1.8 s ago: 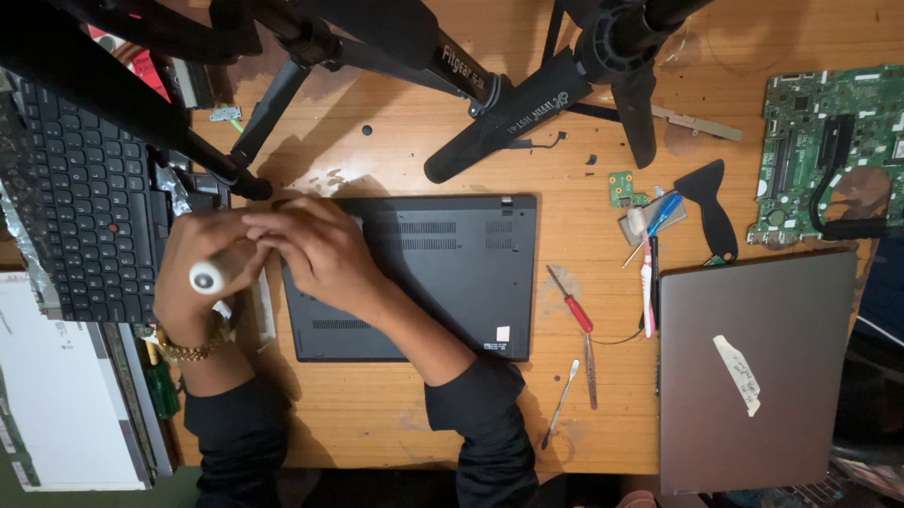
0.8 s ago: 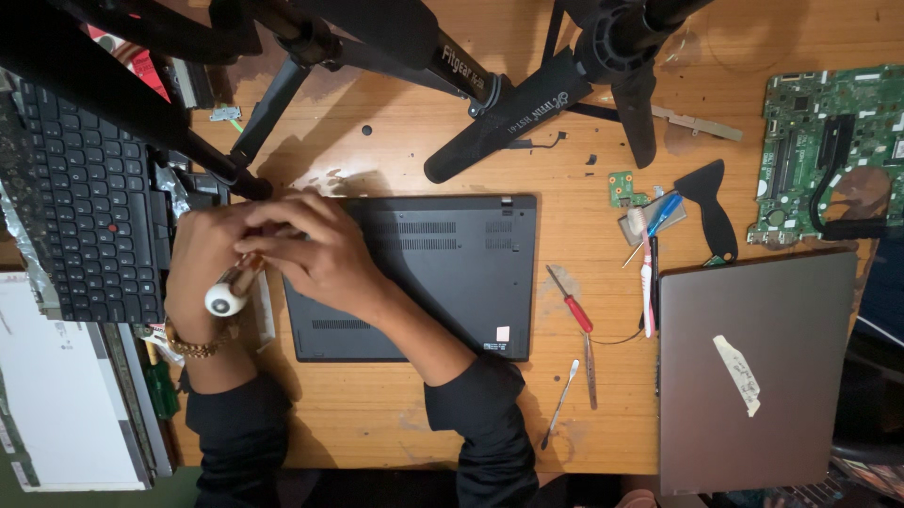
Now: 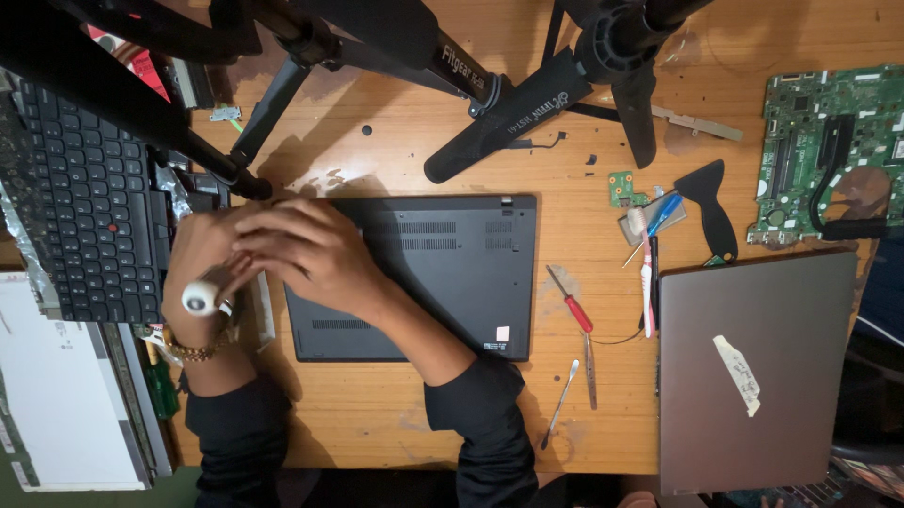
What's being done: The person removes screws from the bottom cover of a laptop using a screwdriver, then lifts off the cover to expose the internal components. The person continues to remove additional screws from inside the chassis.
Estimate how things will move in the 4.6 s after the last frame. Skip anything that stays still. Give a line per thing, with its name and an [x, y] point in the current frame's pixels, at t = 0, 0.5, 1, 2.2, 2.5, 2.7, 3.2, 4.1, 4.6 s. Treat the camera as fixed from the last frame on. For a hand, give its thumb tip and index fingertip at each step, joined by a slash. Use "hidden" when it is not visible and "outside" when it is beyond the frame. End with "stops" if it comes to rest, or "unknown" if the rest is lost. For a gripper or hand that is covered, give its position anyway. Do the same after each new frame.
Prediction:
screwdriver with white and red handle: [225, 279] [235, 287] [595, 473] [582, 299] stops
left hand: [277, 233]/[267, 231] [269, 227]/[265, 231] [315, 251]/[279, 257] [414, 254]/[399, 208] [414, 255]/[399, 209] [413, 257]/[398, 209] [414, 258]/[394, 210] [415, 249]/[396, 213] [449, 231]/[427, 219]
right hand: [256, 265]/[247, 249] [247, 260]/[242, 253] [561, 314]/[563, 307] [476, 246]/[509, 212] [471, 238]/[505, 214] [473, 240]/[505, 216] [474, 240]/[505, 221] [481, 237]/[510, 219] [486, 231]/[509, 219]

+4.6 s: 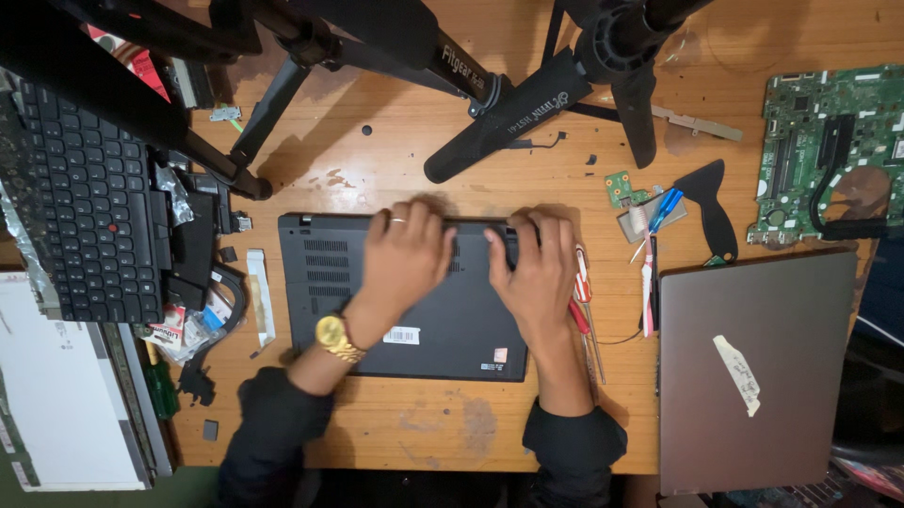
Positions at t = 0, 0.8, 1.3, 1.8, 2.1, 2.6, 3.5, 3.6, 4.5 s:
thin metal pry tool: hidden [552, 414] [551, 411] [619, 348] [583, 200] [549, 183] [509, 210] [510, 210] [496, 210]
left hand: [453, 230]/[432, 219] [469, 231]/[453, 226] [471, 233]/[453, 226] [470, 234]/[454, 226] [474, 254]/[457, 243] [475, 257]/[458, 246] [473, 254]/[453, 246] [463, 248]/[441, 243] [429, 228]/[420, 230]
right hand: [490, 231]/[514, 219] [575, 305]/[594, 312] [542, 416]/[558, 429] [601, 369]/[590, 368] [577, 203]/[570, 202] [527, 203]/[531, 199] [502, 225]/[514, 222] [504, 225]/[517, 220] [481, 224]/[492, 222]

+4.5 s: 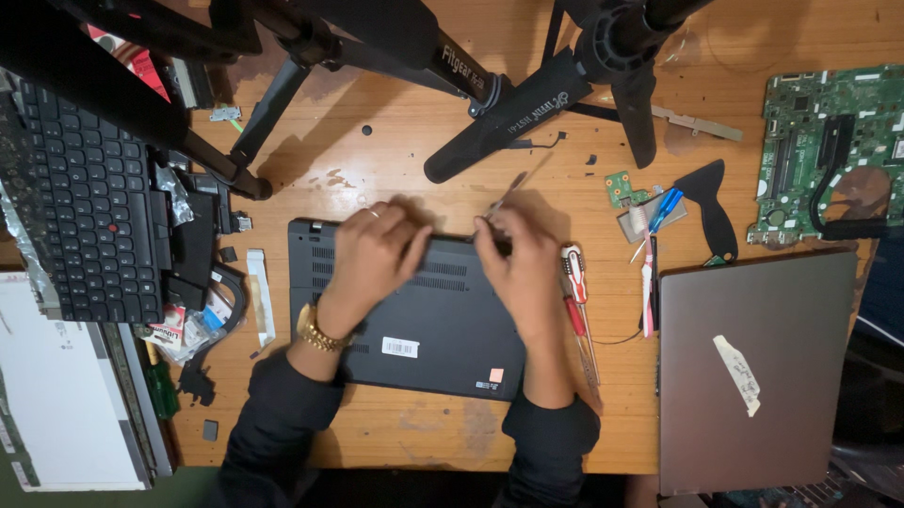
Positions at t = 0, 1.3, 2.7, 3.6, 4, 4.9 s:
thin metal pry tool: [494, 209] [465, 198] [462, 202] [379, 188] [376, 185] [338, 179]
left hand: [428, 227]/[418, 229] [414, 226]/[406, 229] [377, 241]/[372, 230] [373, 243]/[367, 229] [341, 227]/[336, 224] [336, 228]/[329, 228]
right hand: [479, 223]/[491, 221] [455, 211]/[461, 210] [451, 215]/[453, 215] [379, 209]/[388, 193] [377, 210]/[387, 193] [346, 210]/[351, 189]

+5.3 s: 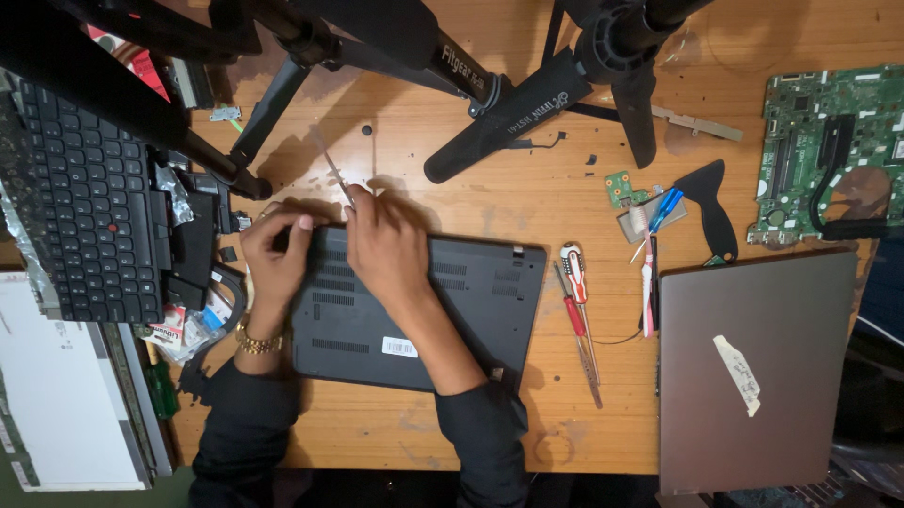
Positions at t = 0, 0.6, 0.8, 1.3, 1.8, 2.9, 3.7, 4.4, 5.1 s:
thin metal pry tool: [340, 181] [320, 188] [308, 186] [310, 187] [319, 186] [344, 326] [293, 331] [268, 337] [533, 366]
left hand: [308, 215]/[315, 217] [285, 238]/[300, 221] [279, 240]/[287, 214] [294, 240]/[298, 214] [268, 226]/[302, 214] [317, 235]/[310, 215] [314, 240]/[306, 217] [287, 246]/[284, 218] [331, 239]/[327, 221]
right hand: [350, 209]/[355, 190] [325, 206]/[328, 185] [325, 208]/[325, 189] [332, 212]/[328, 193] [337, 214]/[336, 193] [345, 324]/[349, 318] [306, 336]/[297, 323] [298, 339]/[291, 335] [534, 371]/[530, 360]

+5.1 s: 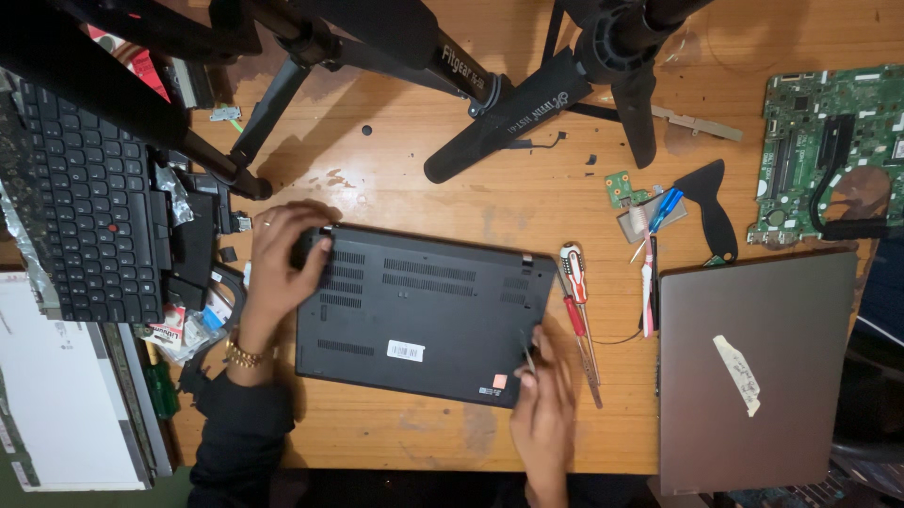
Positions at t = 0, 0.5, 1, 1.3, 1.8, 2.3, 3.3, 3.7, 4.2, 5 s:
thin metal pry tool: [533, 367] [568, 409] [562, 411] [541, 475] hidden hidden hidden [311, 356] [316, 364] [308, 429]
left hand: [331, 240]/[326, 222] [459, 298]/[440, 232] [492, 276]/[475, 248] [492, 281]/[478, 251] [491, 247]/[484, 247] [455, 282]/[459, 258] [336, 391]/[293, 345] [329, 383]/[286, 345] [324, 381]/[275, 341] [314, 371]/[276, 342]
right hand: [533, 372]/[529, 361] [567, 402]/[552, 409] [560, 399]/[554, 393] [527, 472]/[527, 463] [504, 422]/[514, 422] [501, 417]/[522, 425] [464, 424]/[502, 415] [345, 375]/[335, 356] [334, 378]/[348, 374] [315, 416]/[304, 410]

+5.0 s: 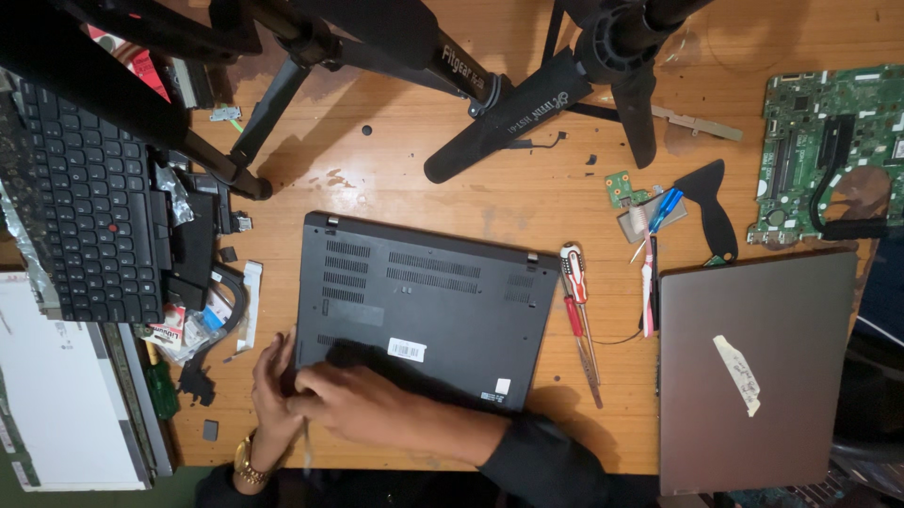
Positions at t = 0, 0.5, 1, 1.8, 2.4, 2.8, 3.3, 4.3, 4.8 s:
screwdriver with white and red handle: [581, 299] [581, 299] [581, 299] [581, 299] [581, 299] [581, 299] [579, 298] [382, 454] [265, 434]
thin metal pry tool: [307, 428] [288, 409] [271, 423] [270, 415] [444, 402] [550, 395] [561, 363] stops
left hand: [313, 370]/[275, 342] [323, 379]/[273, 341] [306, 371]/[288, 337] [310, 386]/[277, 338] [318, 378]/[274, 340] [327, 374]/[282, 338] [325, 376]/[284, 336] [323, 378]/[283, 340] [268, 365]/[261, 335]
right hand: [314, 415]/[303, 409] [311, 402]/[303, 394] [298, 406]/[284, 394] [290, 394]/[284, 383] [290, 408]/[279, 404] [536, 384]/[542, 370] [576, 343]/[596, 350] [361, 451]/[359, 433] [298, 403]/[292, 398]

